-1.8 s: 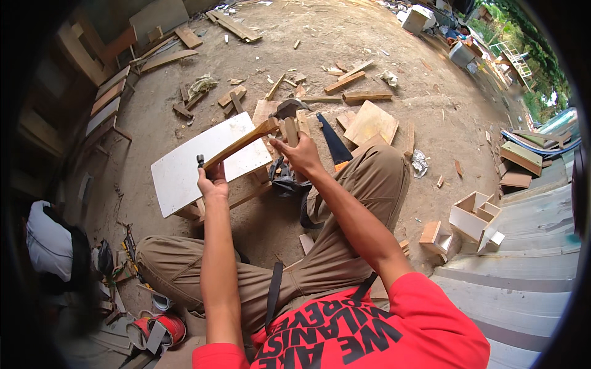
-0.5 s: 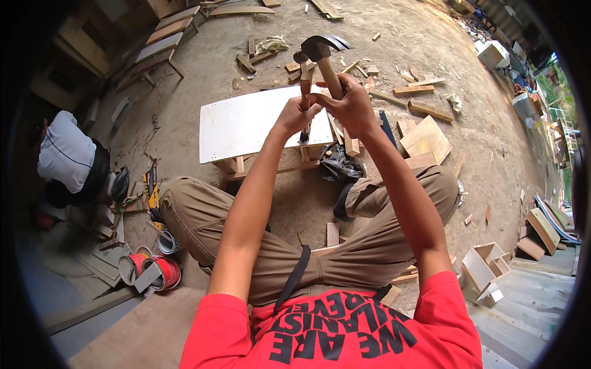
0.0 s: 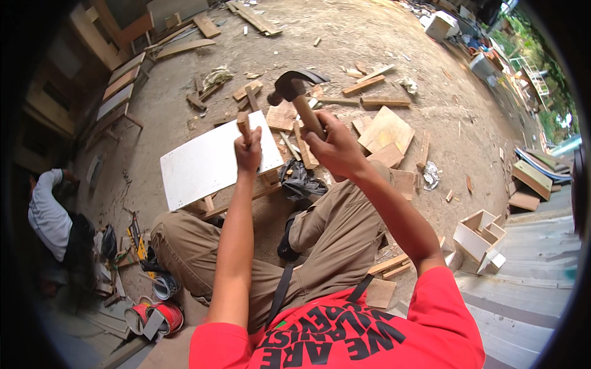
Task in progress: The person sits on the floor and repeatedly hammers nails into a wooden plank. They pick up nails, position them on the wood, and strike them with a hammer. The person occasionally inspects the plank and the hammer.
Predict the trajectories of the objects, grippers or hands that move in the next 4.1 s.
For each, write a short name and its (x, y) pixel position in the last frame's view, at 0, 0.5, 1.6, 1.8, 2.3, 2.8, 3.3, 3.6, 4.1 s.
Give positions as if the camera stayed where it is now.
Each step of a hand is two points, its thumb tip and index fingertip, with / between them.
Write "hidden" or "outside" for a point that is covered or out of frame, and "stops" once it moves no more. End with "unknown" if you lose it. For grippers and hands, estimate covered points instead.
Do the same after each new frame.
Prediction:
claw hammer with light wooden handle: (304, 111) (311, 105) (290, 143) (295, 149) (308, 147) (280, 108) (241, 105) (234, 103) (242, 90)
black-headed hammer with brown wooden handle: (247, 135) (244, 142) (229, 145) (229, 141) (234, 136) (229, 137) (230, 134) stops
left hand: (259, 129)/(260, 145) (255, 131)/(256, 148) (241, 130)/(238, 144) (243, 126)/(235, 142) (244, 128)/(244, 131) (240, 122)/(237, 138) (244, 119)/(237, 138) stops
right hand: (307, 132)/(307, 122) (315, 123)/(318, 115) (270, 135)/(275, 148) (277, 146)/(284, 161) (287, 150)/(298, 168) (260, 120)/(269, 120) (228, 117)/(245, 118) (221, 114)/(241, 114) (228, 103)/(242, 99)

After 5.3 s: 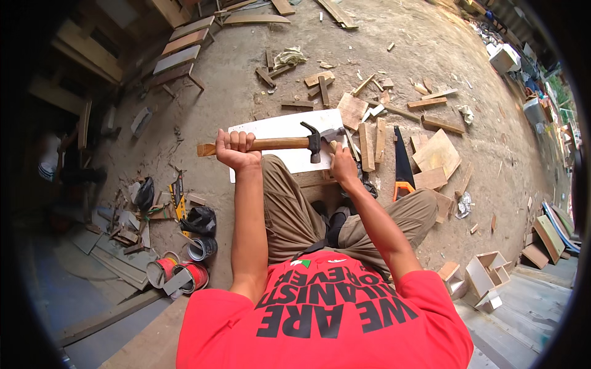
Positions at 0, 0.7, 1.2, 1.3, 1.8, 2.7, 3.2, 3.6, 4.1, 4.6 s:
claw hammer with light wooden handle: (334, 146) (338, 155) (338, 155) (338, 155) (338, 155) (338, 155) (338, 155) (338, 155) (339, 155) (367, 164)
black-headed hammer with brown wooden handle: (268, 144) (315, 160) (312, 166) (313, 165) (319, 158) (312, 157) (353, 140) (329, 140) (318, 135) (308, 149)
left hand: (219, 129)/(227, 150) (276, 130)/(281, 155) (277, 136)/(283, 160) (277, 135)/(286, 158) (251, 115)/(283, 128) (285, 101)/(295, 116) (310, 156)/(325, 161) (295, 161)/(309, 167) (292, 155)/(307, 167) (307, 156)/(317, 168)
right hand: (332, 155)/(338, 145) (365, 150)/(359, 161) (357, 157)/(352, 170) (358, 158)/(351, 170) (365, 167)/(342, 174) (340, 178)/(333, 186) (345, 175)/(338, 186) (351, 166)/(359, 167) (336, 169)/(346, 171) (346, 174)/(351, 176)

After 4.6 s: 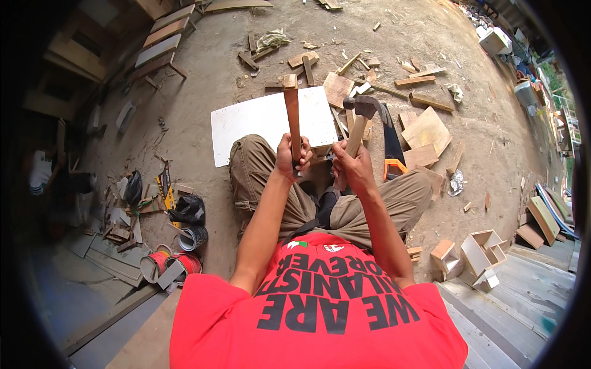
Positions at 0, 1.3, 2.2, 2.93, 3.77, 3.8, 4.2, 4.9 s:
claw hammer with light wooden handle: (356, 135) (353, 97) (322, 72) (313, 30) (325, 42) (321, 45) (316, 24) (348, 96)
black-headed hammer with brown wooden handle: (294, 125) (306, 110) (306, 92) (312, 89) (318, 93) (317, 92) (318, 93) (296, 91)
left hand: (293, 132)/(304, 144) (315, 100)/(311, 92) (318, 80)/(315, 93) (323, 84)/(318, 95) (328, 90)/(325, 96) (328, 89)/(325, 95) (327, 90)/(323, 96) (308, 68)/(303, 80)
right hand: (334, 148)/(339, 151) (337, 109)/(343, 112) (334, 82)/(338, 101) (336, 45)/(343, 71) (354, 60)/(362, 82) (352, 63)/(360, 85) (346, 45)/(349, 66) (362, 107)/(362, 125)

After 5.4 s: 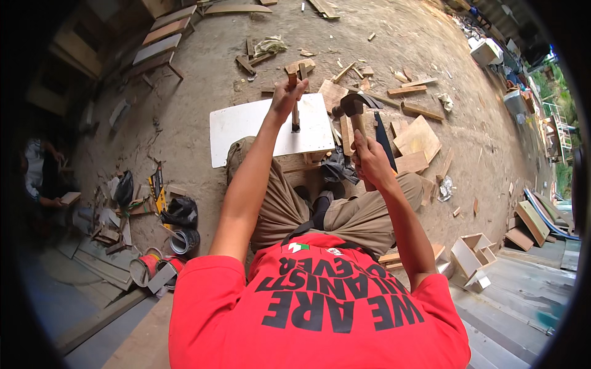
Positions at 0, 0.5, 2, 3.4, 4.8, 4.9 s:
claw hammer with light wooden handle: (358, 127) (335, 75) (235, 43) (372, 96) (418, 139) (418, 139)
black-headed hammer with brown wooden handle: (295, 104) (296, 106) (319, 97) (288, 110) (349, 121) (361, 123)
left hand: (307, 81)/(301, 92) (310, 87)/(304, 102) (322, 95)/(316, 104) (295, 101)/(292, 115) (309, 87)/(320, 98) (303, 83)/(306, 86)
right hand: (357, 133)/(354, 150) (341, 105)/(345, 118) (338, 87)/(348, 94) (348, 112)/(347, 126) (403, 125)/(396, 122) (419, 130)/(411, 125)

